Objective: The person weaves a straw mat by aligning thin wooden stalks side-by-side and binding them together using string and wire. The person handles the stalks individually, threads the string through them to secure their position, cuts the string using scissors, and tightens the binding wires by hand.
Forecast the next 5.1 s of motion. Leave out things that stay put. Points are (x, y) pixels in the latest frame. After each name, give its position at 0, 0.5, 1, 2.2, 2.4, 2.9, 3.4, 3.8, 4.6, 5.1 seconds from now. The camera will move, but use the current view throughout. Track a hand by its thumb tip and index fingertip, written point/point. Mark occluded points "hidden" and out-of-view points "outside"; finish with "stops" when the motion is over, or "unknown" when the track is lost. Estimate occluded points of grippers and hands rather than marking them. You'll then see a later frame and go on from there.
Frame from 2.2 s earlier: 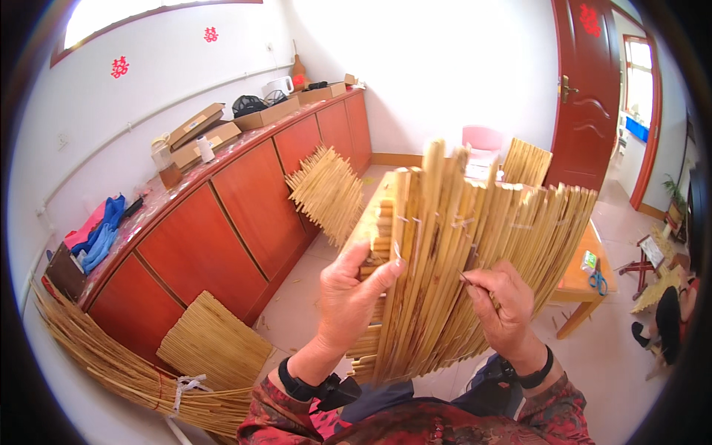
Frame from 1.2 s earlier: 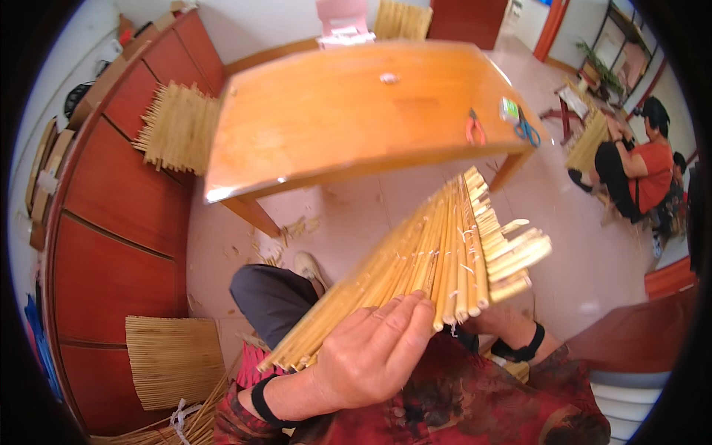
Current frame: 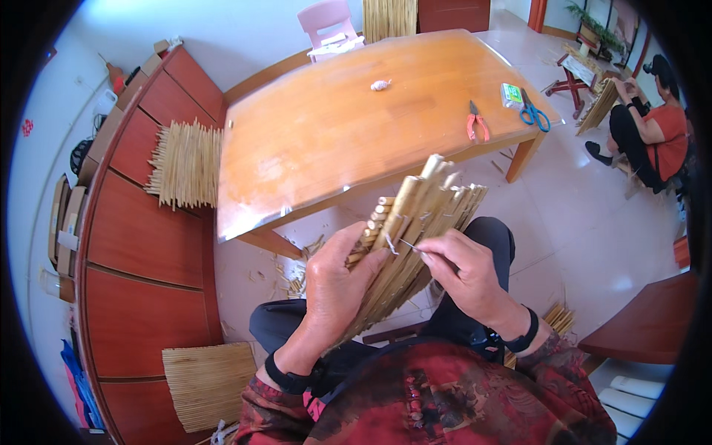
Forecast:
woven straw mat: (400, 245) (389, 255) (390, 261) (387, 255) (388, 257) (385, 252) (385, 250) (395, 253) (445, 274) (441, 278)
metal needle: (408, 245) (361, 236) hidden (364, 216) (357, 210) (357, 210) (357, 209) (375, 218) (479, 301) (490, 323)
left hand: (374, 253)/(364, 227) (346, 234)/(335, 212) (350, 233)/(343, 211) (345, 226)/(335, 207) (347, 229)/(338, 208) (349, 230)/(340, 208) (349, 230)/(338, 210) (362, 237)/(351, 215) (450, 310)/(449, 285) (458, 324)/(461, 304)
right hand: (424, 256)/(420, 245) (379, 245)/(373, 236) (360, 227)/(367, 222) (376, 223)/(375, 215) (373, 222)/(371, 212) unknown

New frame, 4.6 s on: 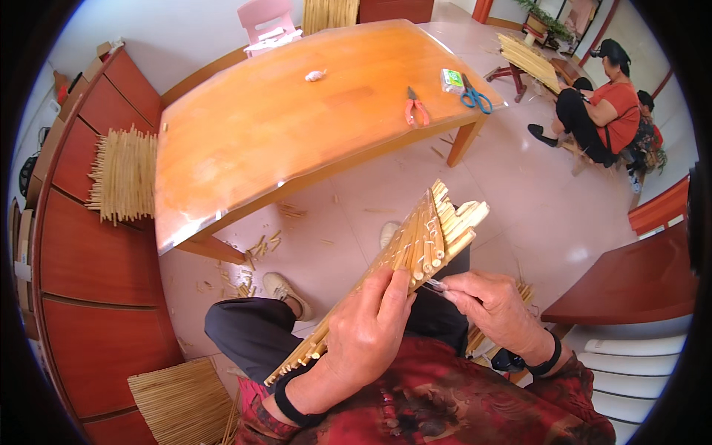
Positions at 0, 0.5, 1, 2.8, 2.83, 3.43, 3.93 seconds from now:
woven straw mat: (395, 261) (394, 268) (394, 262) (359, 228) (360, 228) (265, 241) (173, 259)
metal needle: (435, 286) (452, 308) (435, 295) (412, 258) (419, 257) (429, 208) (343, 250)
left hand: (404, 298)/(401, 273) (416, 312)/(417, 291) (401, 299)/(403, 265) (345, 240)/(332, 207) (343, 237)/(331, 203) (164, 266)/(143, 225) (99, 321)/(91, 306)
right hand: (451, 303)/(446, 290) (466, 324)/(456, 310) (449, 306)/(450, 290) (438, 274)/(440, 275) (442, 272)/(444, 274) (436, 229)/(435, 232) (340, 293)/(337, 285)

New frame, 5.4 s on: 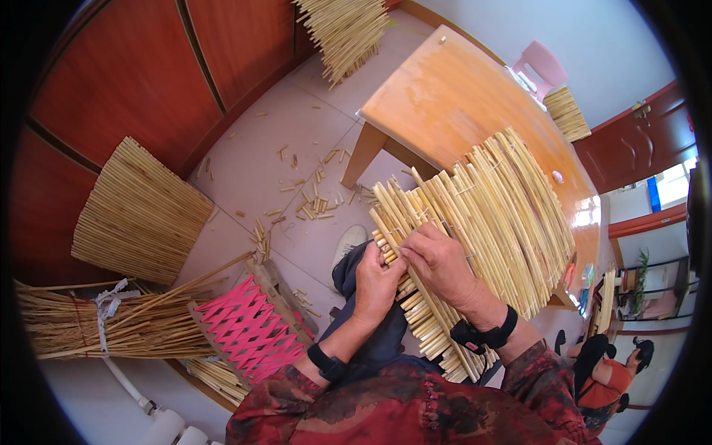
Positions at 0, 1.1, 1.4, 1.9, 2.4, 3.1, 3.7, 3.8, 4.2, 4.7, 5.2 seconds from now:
woven straw mat: (478, 234) (477, 236) (468, 235) (462, 235) stops
white binding string: hidden hidden hidden hidden hidden (492, 355) (452, 327) (450, 325) (479, 321) (490, 379) (464, 344)
left hand: (405, 255)/(393, 254) (408, 246)/(399, 241) (405, 246)/(393, 236) (388, 246)/(382, 237) (384, 290)/(380, 270) (480, 364)/(488, 348) (442, 341)/(441, 338) (442, 340)/(441, 335) (463, 349)/(480, 331) (473, 386)/(475, 383) (316, 283)/(319, 287)
right hand: (405, 253)/(409, 251) (408, 242)/(409, 241) (448, 242)/(447, 240) (499, 298)/(501, 292) (478, 300)/(480, 297) (501, 353)/(499, 349) (468, 316)/(471, 312) (467, 314)/(468, 308) (471, 348)/(472, 344) (508, 379)/(506, 374) (533, 367)/(528, 367)

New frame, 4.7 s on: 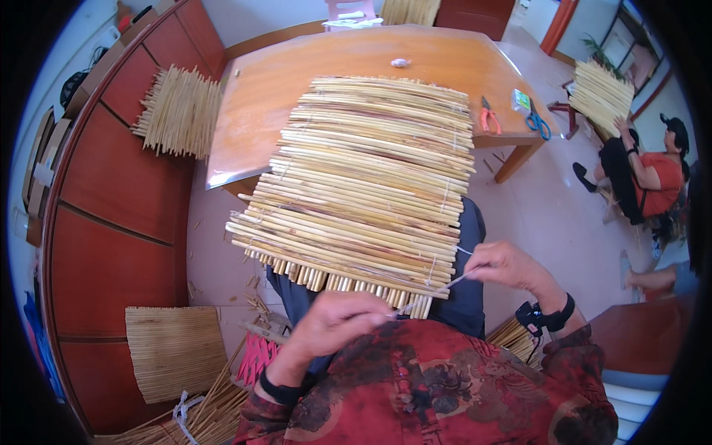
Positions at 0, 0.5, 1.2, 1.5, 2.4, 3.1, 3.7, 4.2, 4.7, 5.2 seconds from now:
blue-handled scissors: (537, 121) (537, 121) (537, 121) (537, 121) (537, 121) (537, 121) (537, 121) (537, 121) (523, 121) (533, 132)
white binding string: (428, 295) (366, 282) (302, 338) (337, 295) (338, 278) (365, 260) (389, 240) (380, 234) (373, 227) (386, 223)
left hand: (375, 319)/(382, 313) (225, 311)/(231, 312) (258, 354)/(261, 348) (265, 336)/(269, 336) (295, 338)/(293, 332) (361, 271)/(355, 257) (382, 249)/(381, 248) (367, 244)/(368, 247) (368, 223)/(370, 225) (374, 220)/(377, 220)
right hand: (477, 275)/(472, 271) (511, 237)/(508, 241) (374, 310)/(361, 308) (442, 227)/(435, 228) (394, 243)/(386, 234) (394, 244)/(394, 238) (399, 240)/(396, 234) (505, 125)/(506, 123) (527, 126)/(535, 129) (535, 135)/(535, 136)

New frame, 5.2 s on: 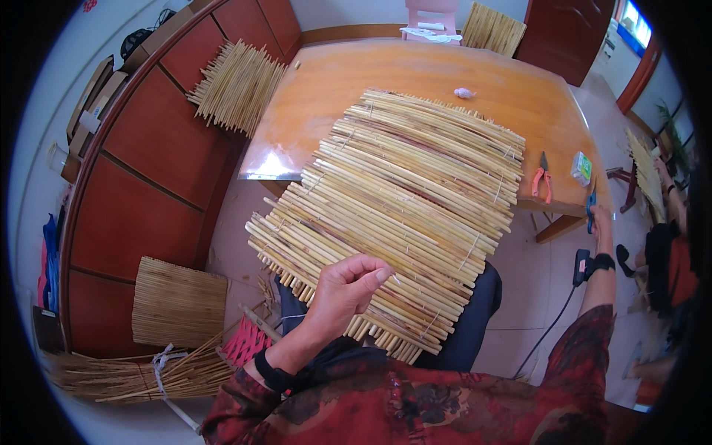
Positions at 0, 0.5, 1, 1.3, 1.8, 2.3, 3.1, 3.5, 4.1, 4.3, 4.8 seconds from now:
blue-handled scissors: (591, 206) (477, 314) (345, 290) (325, 285) (356, 328) (361, 340) (360, 345) (354, 348) (347, 352) (350, 352) (496, 231)
white binding string: (395, 277) (380, 270) (278, 329) (271, 328) (324, 288) (336, 297) (340, 307) (332, 310) (337, 312) (338, 313) hidden
left hand: (384, 270)/(388, 270) (372, 267)/(378, 273) (355, 285)/(362, 292) (335, 298)/(341, 299) (318, 293)/(322, 289) (329, 300)/(333, 294) (334, 308)/(337, 308) (327, 316)/(331, 314) (332, 316)/(337, 318) (333, 317)/(337, 319) (344, 321)/(346, 319)
right hand: (592, 209)/(591, 210) (452, 309)/(470, 271) (367, 289)/(382, 248) (342, 288)/(355, 246) (373, 349)/(385, 303) (378, 356)/(390, 316) (370, 368)/(378, 343) (367, 374)/(370, 346) (361, 379)/(366, 338) (365, 377)/(367, 344) (497, 249)/(505, 225)

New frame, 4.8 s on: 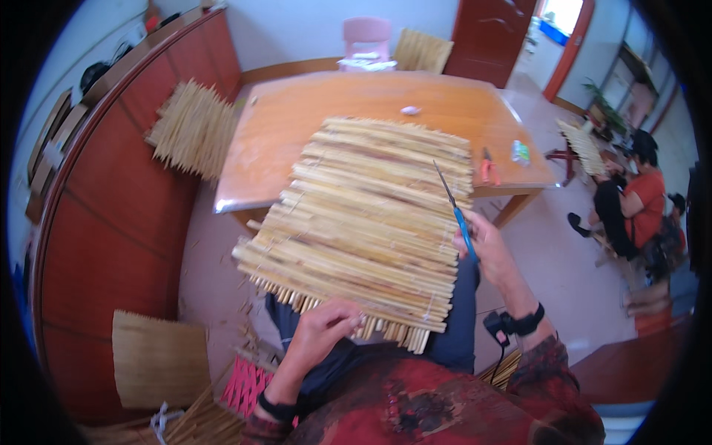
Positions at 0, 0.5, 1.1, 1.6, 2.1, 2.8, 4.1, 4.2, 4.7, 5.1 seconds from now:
blue-handled scissors: (457, 214) (488, 175) (485, 179) (481, 186) stops
white binding string: hidden hidden (284, 346) (329, 331) (318, 327) (323, 312) (321, 324) (322, 325) (323, 315) (326, 311)
left hand: (349, 328)/(350, 326) (363, 332)/(362, 328) (363, 331)/(366, 331) (323, 332)/(327, 333) (310, 332)/(315, 331) (312, 328)/(314, 324) (320, 329)/(323, 328) (323, 329)/(325, 329) (324, 320)/(325, 317) (323, 316)/(326, 313)
right hand: (461, 231)/(460, 212) (502, 183)/(509, 170) (474, 170)/(468, 159) (331, 334)/(324, 323) (332, 329)/(321, 316) (348, 293)/(345, 296) (324, 323)/(322, 320) (324, 324)/(322, 322) (332, 318)/(325, 306) (336, 313)/(330, 302)

